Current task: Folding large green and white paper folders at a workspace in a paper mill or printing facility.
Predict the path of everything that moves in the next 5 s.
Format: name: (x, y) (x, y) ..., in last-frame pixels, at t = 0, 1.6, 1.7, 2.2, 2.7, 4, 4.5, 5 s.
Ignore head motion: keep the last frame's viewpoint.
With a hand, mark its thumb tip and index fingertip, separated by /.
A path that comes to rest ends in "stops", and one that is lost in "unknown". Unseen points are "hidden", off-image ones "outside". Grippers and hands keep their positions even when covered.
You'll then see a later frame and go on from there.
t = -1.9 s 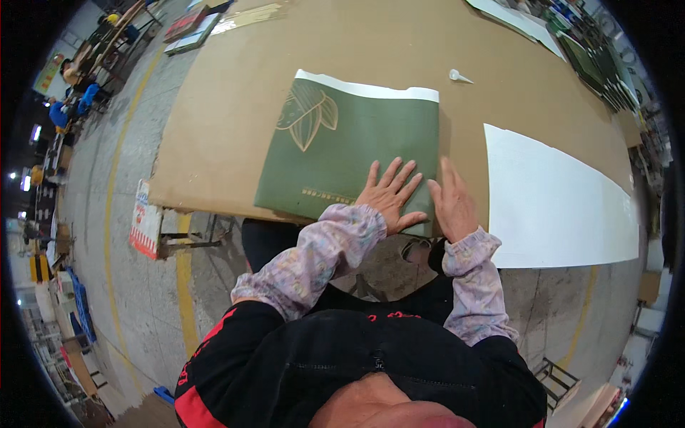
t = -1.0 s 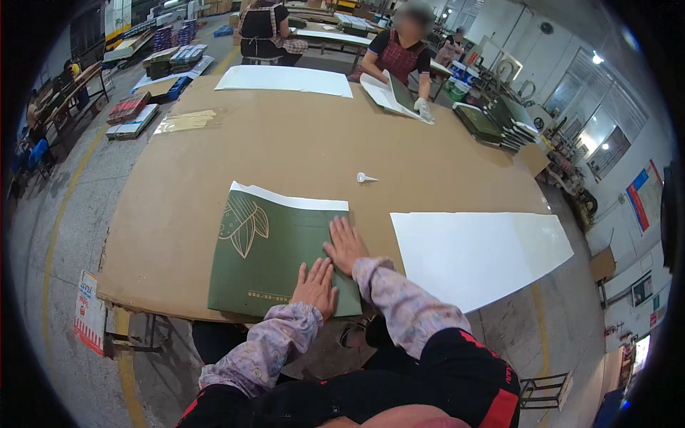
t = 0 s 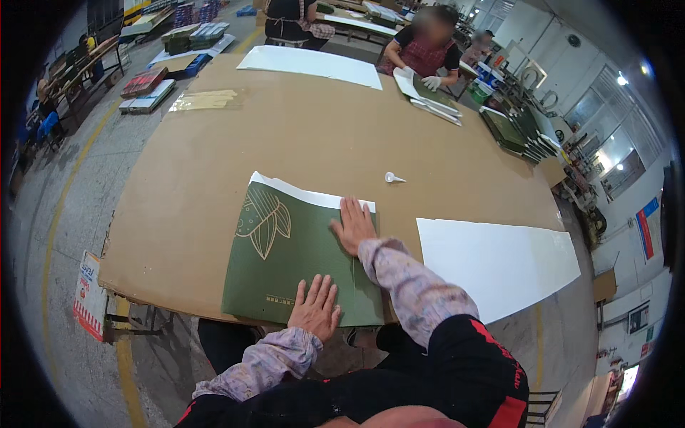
stack of green folded paper folders: (302, 253) (316, 243) (317, 243) (299, 250) (303, 244) (318, 250) (310, 241) (301, 233)
left hand: (337, 310)/(333, 287) (239, 289)/(229, 272) (236, 285)/(228, 270) (234, 259)/(222, 252) (243, 276)/(224, 255) (250, 274)/(230, 254) (251, 274)/(232, 258) (256, 280)/(235, 261)
right hand: (332, 225)/(344, 201) (230, 221)/(230, 202) (227, 241)/(226, 222) (314, 335)/(291, 308) (287, 328)/(267, 299) (324, 327)/(320, 289) (267, 320)/(255, 279) (247, 259)/(235, 233)

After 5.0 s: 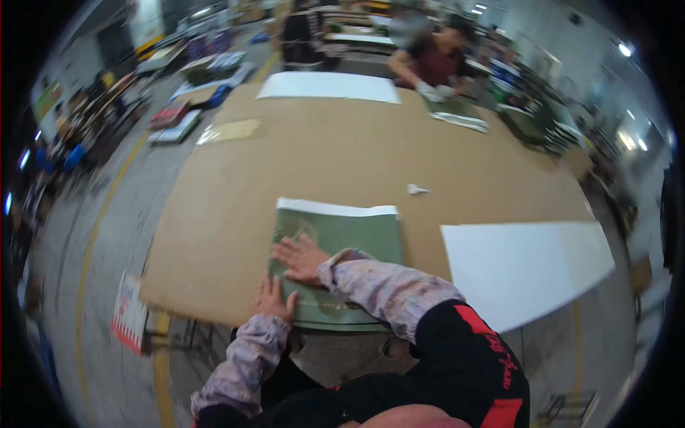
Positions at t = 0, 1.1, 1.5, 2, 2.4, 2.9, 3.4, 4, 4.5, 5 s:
stack of green folded paper folders: (337, 251) (337, 261) (340, 256) (347, 296) (356, 207) (365, 256) (355, 241) (354, 259) (344, 264) (333, 265)
left hand: (297, 295)/(276, 278) (297, 292)/(274, 269) (297, 254)/(275, 243) (291, 313)/(280, 302) (258, 265)/(245, 239) (276, 271)/(272, 254) (284, 274)/(278, 263) (305, 276)/(279, 262) (394, 320)/(386, 291) (391, 322)/(384, 295)
right hand: (288, 276)/(277, 253) (379, 237)/(391, 207) (419, 273)/(408, 273) (413, 307)/(406, 306) (440, 268)/(443, 243) (406, 283)/(409, 265) (400, 285)/(409, 272) (396, 292)/(402, 285) (403, 296)/(408, 286) (380, 258)/(383, 233)

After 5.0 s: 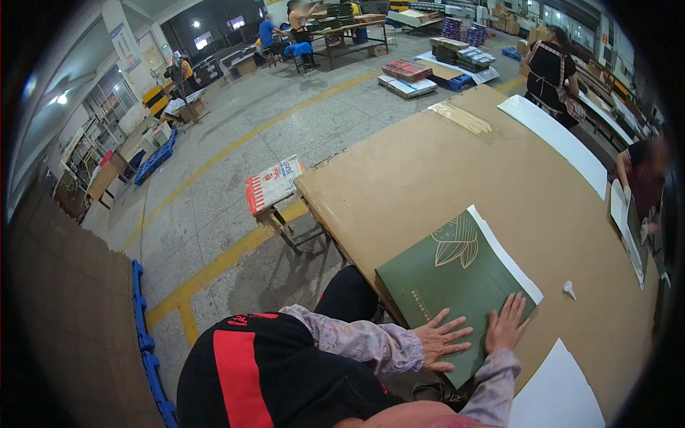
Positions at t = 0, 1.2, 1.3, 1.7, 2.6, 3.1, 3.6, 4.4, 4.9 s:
left hand: (450, 368)/(468, 343) (420, 293)/(420, 260) (419, 292)/(419, 260) (415, 283)/(408, 251) (390, 256)/(395, 249) (389, 256)/(395, 249) (401, 266)/(401, 251) (402, 274)/(402, 256) (421, 272)/(429, 243)

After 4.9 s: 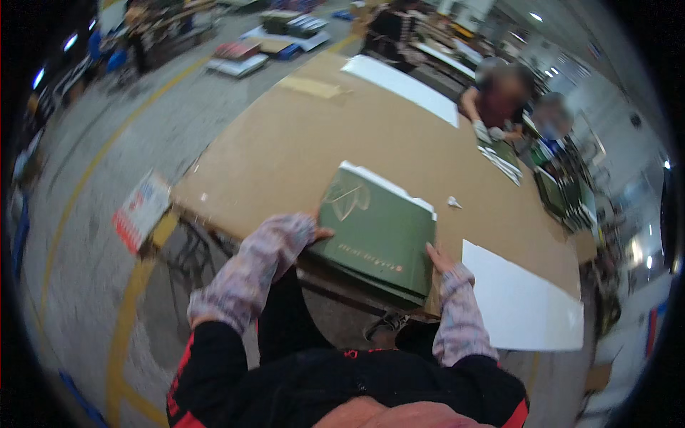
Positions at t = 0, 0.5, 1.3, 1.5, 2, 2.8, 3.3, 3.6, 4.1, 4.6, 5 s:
stack of green folded paper folders: (375, 232) (351, 209) (270, 152) stops
green and white paper folder sheet: (521, 300) (521, 300) (521, 300) (521, 300) (526, 307) (400, 262) (399, 251) (400, 249) (401, 246) (398, 241) (408, 244)
left hand: (336, 235)/(328, 207) (302, 204)/(292, 192) (215, 151)/(208, 132) (243, 164)/(238, 139) (355, 287)/(369, 261) (300, 243)/(293, 237) (367, 290)/(370, 282) (380, 291)/(381, 284) (345, 257)/(344, 235) (372, 289)/(362, 280) (389, 279)/(372, 267)
right hand: (425, 244)/(429, 240) (407, 239)/(402, 237) (396, 236)/(412, 221) (435, 296)/(461, 280) (491, 309)/(488, 312) (394, 325)/(397, 301) (418, 307)/(420, 298) (416, 299)/(421, 297) (416, 286)/(427, 268) (421, 287)/(436, 270) unknown

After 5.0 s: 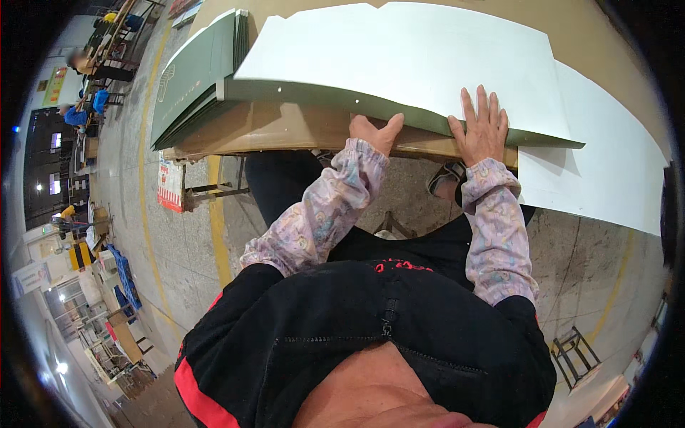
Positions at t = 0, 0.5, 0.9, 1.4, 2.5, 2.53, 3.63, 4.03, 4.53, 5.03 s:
green and white paper folder sheet: (407, 66) (480, 64) (450, 62) (373, 68) (362, 79) (360, 78) (345, 89) (343, 100) stops
left hand: (398, 122)/(377, 113) (430, 143)/(439, 102) (434, 57)/(410, 24) (400, 152)/(389, 109) (439, 171)/(453, 125) (440, 170)/(454, 124) (415, 123)/(419, 130) (422, 128)/(427, 145) (425, 128)/(430, 150) (426, 130)/(430, 152)

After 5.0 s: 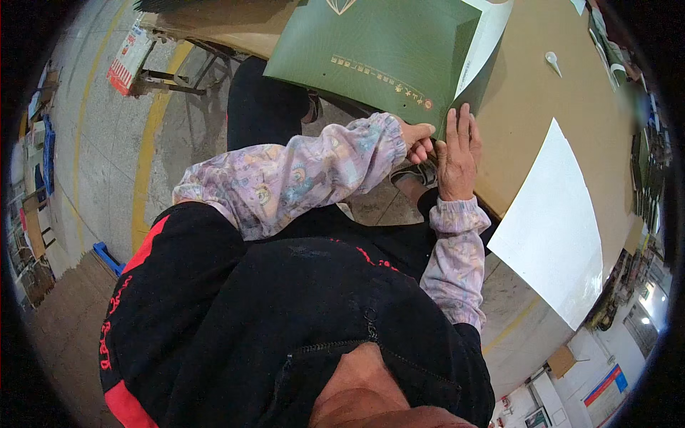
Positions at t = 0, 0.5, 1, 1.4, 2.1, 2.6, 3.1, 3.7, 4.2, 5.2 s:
stack of green folded paper folders: (177, 4) (177, 4) (177, 4) (177, 4) (177, 4) (177, 4) (177, 4) (177, 4) (177, 4) outside
green and white paper folder sheet: (380, 59) (377, 56) (378, 57) (380, 53) (376, 61) (378, 61) (381, 54) (402, 103) (402, 103) hidden
large white unfolded paper sheet: (551, 227) (551, 227) (551, 227) (551, 227) (551, 227) (551, 227) (551, 227) (566, 271) (559, 294) (437, 117)
left hand: (435, 128)/(427, 148) (430, 125)/(424, 149) (432, 129)/(424, 151) (430, 135)/(422, 159) (397, 194)/(423, 141) (385, 183)/(423, 144) (390, 157)/(447, 133) (406, 177)/(435, 163) (417, 236)/(444, 156) (270, 0)/outside
right hand: (439, 143)/(452, 111) (438, 141)/(451, 110) (451, 109)/(458, 82) (462, 84)/(469, 59) (467, 103)/(478, 74) (489, 13)/outside (507, 230)/(538, 224) (518, 259)/(521, 256) (493, 181)/(498, 174) (438, 237)/(440, 207)

